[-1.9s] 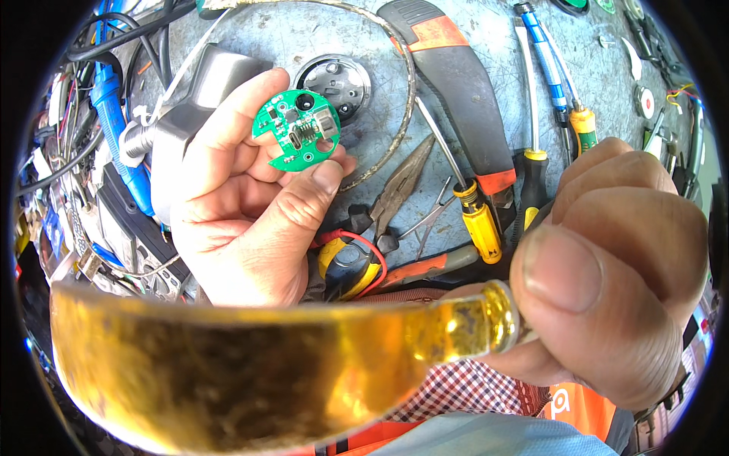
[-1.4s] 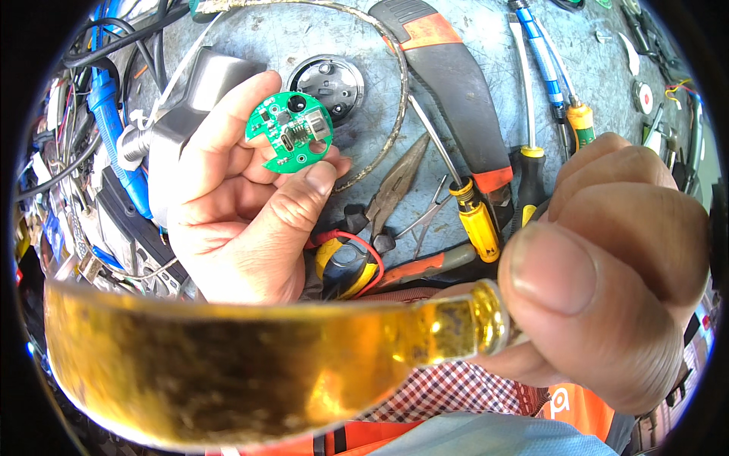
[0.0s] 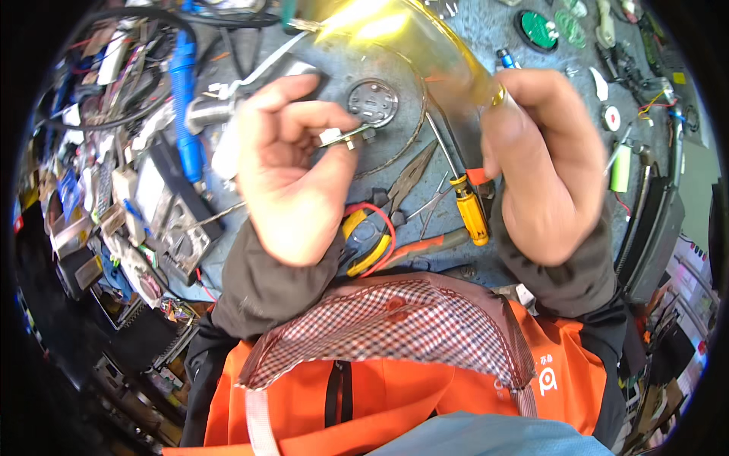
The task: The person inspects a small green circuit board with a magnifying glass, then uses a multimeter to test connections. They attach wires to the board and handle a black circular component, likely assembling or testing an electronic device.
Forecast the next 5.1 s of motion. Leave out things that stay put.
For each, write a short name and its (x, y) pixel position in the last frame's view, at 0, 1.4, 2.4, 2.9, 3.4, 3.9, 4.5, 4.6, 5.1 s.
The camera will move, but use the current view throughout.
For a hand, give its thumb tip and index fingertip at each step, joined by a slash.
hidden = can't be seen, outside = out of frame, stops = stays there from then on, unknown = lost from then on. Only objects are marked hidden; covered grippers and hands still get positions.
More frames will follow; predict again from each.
small round green circuit board: (345, 136) (379, 110) (391, 103) (400, 95) (344, 97) (349, 97) (354, 97) (348, 102) (350, 95)
gold-rimmed magnifying glass: (399, 40) (432, 15) (453, 17) (475, 3) (327, 95) (297, 136) (295, 140) stops
left hand: (334, 146)/(299, 84) (361, 111)/(329, 33) (388, 127)/(312, 26) (383, 115)/(376, 60) (346, 100)/(340, 62) (345, 125)/(318, 68) (344, 124)/(323, 71) (335, 127)/(316, 78) (338, 123)/(322, 69)
right hand: (489, 124)/(479, 87) (415, 108)/(395, 50) (424, 103)/(408, 46) (420, 102)/(419, 54) (433, 155)/(422, 88) (421, 206)/(423, 120) (424, 219)/(426, 130) (418, 220)/(420, 130) (414, 217)/(415, 129)

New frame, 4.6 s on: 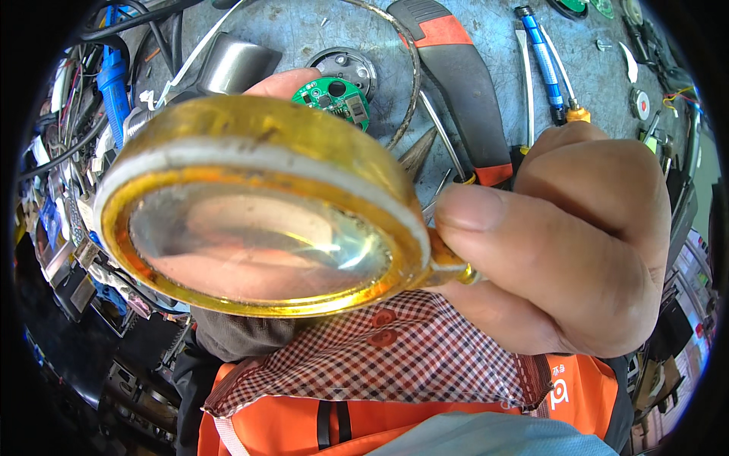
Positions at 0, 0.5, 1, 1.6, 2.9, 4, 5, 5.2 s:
small round green circuit board: (330, 107) (332, 100) (334, 98) (326, 104) (322, 105) (321, 102) (324, 92) (326, 92)
gold-rimmed magnifying glass: (260, 226) (260, 216) (264, 211) (263, 223) (264, 223) (269, 222) (274, 213) (273, 214)
left hand: (317, 142)/(285, 80) (321, 141)/(291, 70) (307, 140)/(284, 76) (332, 133)/(296, 68) (328, 139)/(296, 74) (309, 142)/(279, 75) (320, 132)/(287, 69) (319, 132)/(286, 70)
right hand: (443, 292)/(459, 206) (438, 286)/(451, 203) (441, 282)/(458, 204) (438, 286)/(449, 211) (444, 287)/(459, 211) (448, 283)/(457, 210) (439, 267)/(450, 203) (437, 266)/(446, 201)

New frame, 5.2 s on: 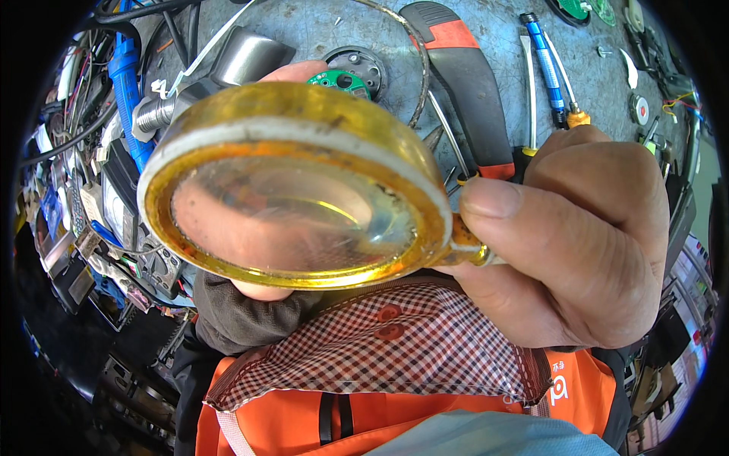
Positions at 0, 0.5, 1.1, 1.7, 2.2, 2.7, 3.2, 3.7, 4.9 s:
left hand: (331, 130)/(299, 68) (327, 141)/(303, 72) (331, 138)/(315, 70) (318, 132)/(307, 74) (318, 137)/(295, 73) (316, 128)/(292, 69) (319, 128)/(295, 65) (316, 126)/(295, 69) (328, 137)/(308, 65)
right hand: (450, 258)/(468, 188) (465, 266)/(478, 199) (466, 266)/(483, 206) (464, 273)/(479, 205) (465, 260)/(480, 197) (464, 261)/(482, 194) (458, 259)/(480, 194) (463, 260)/(483, 194) (466, 259)/(483, 207)

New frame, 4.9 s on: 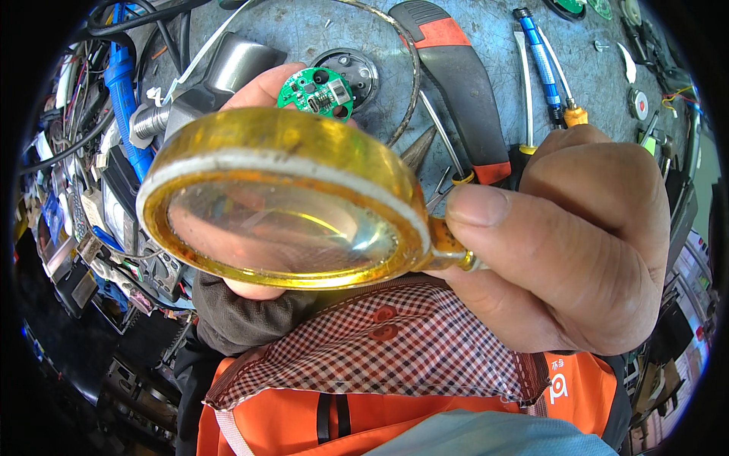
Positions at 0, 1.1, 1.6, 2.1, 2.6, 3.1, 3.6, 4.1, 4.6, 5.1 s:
small round green circuit board: (316, 100) (331, 81) (338, 85) (319, 67) (317, 75) (319, 73) (318, 77) (317, 81) (319, 78) (320, 74)
gold-rimmed magnifying glass: (282, 215) (283, 211) (286, 204) (290, 190) (290, 197) (292, 191) stops
left hand: (317, 140)/(297, 68) (277, 109)/(308, 65) (272, 111)/(293, 76) (291, 115)/(266, 85) (291, 125)/(292, 84) (288, 127)/(288, 83) (290, 127)/(288, 85) (292, 126)/(291, 84) (296, 118)/(299, 80) (285, 124)/(285, 80)
right hand: (455, 260)/(461, 208) (450, 262)/(456, 204) (452, 260)/(466, 193) (456, 255)/(472, 185) (463, 261)/(477, 187) (463, 267)/(472, 191) (464, 265)/(471, 189) unknown

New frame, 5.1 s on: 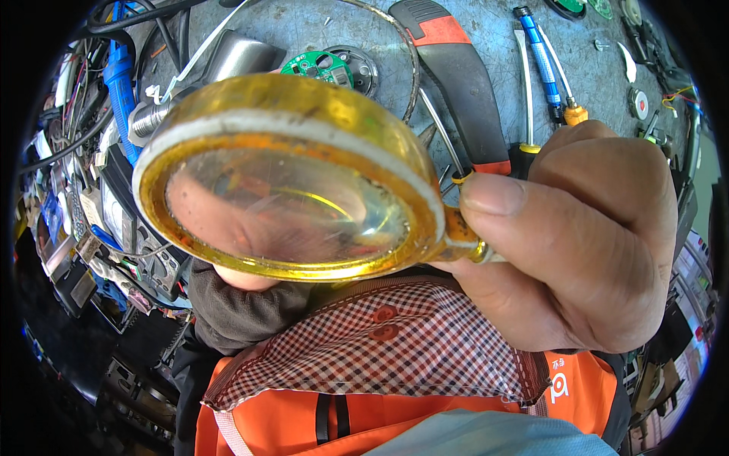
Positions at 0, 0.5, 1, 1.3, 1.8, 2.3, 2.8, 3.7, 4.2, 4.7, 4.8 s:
small round green circuit board: (317, 74) (317, 75) (319, 77) (318, 80) (318, 82) (318, 82) (318, 80) (315, 80) (322, 78) (316, 85) (304, 85)
left hand: (282, 125)/(282, 81) (282, 126)/(279, 80) (279, 145)/(275, 93) (278, 126)/(277, 81) (276, 125)/(278, 83) (280, 147)/(275, 93) (284, 127)/(278, 76) (292, 146)/(289, 87) (287, 130)/(286, 76) (286, 133)/(283, 79) (282, 137)/(277, 77)
right hand: (463, 256)/(474, 191) (461, 252)/(473, 189) (462, 258)/(472, 191) (461, 262)/(467, 190) (462, 265)/(465, 192) (459, 265)/(466, 192) (462, 259)/(465, 190) (450, 257)/(468, 191) (461, 257)/(468, 190) (460, 262)/(477, 195) (450, 243)/(474, 174)

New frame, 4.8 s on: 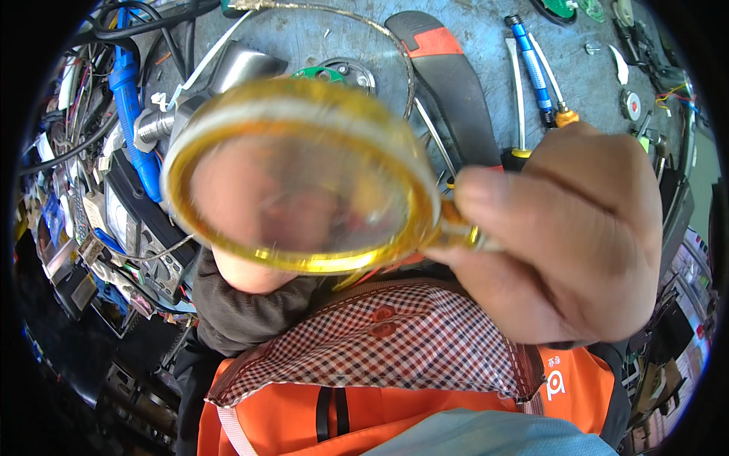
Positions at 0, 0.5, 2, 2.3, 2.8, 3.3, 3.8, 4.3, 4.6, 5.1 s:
small round green circuit board: (318, 79) outside (129, 24) (126, 26) (114, 35) outside outside outside outside (424, 16)
gold-rimmed magnifying glass: (300, 185) outside (247, 136) (240, 136) (228, 142) (323, 85) (357, 70) (369, 69) (376, 70) (392, 76)
left hand: (294, 128)/(291, 69) (231, 38)/outside (123, 55)/(123, 13) (119, 60)/(119, 17) (107, 63)/(108, 23) (216, 13)/outside outside (336, 6)/outside (367, 12)/outside (414, 28)/outside
right hand: (460, 236)/(495, 160) (509, 26)/(513, 1) (345, 141)/(330, 89) (337, 142)/(323, 89) (328, 145)/(313, 91) (403, 98)/(392, 62) (424, 86)/(415, 53) (443, 82)/(437, 53) (447, 70)/(438, 41) (446, 51)/outside

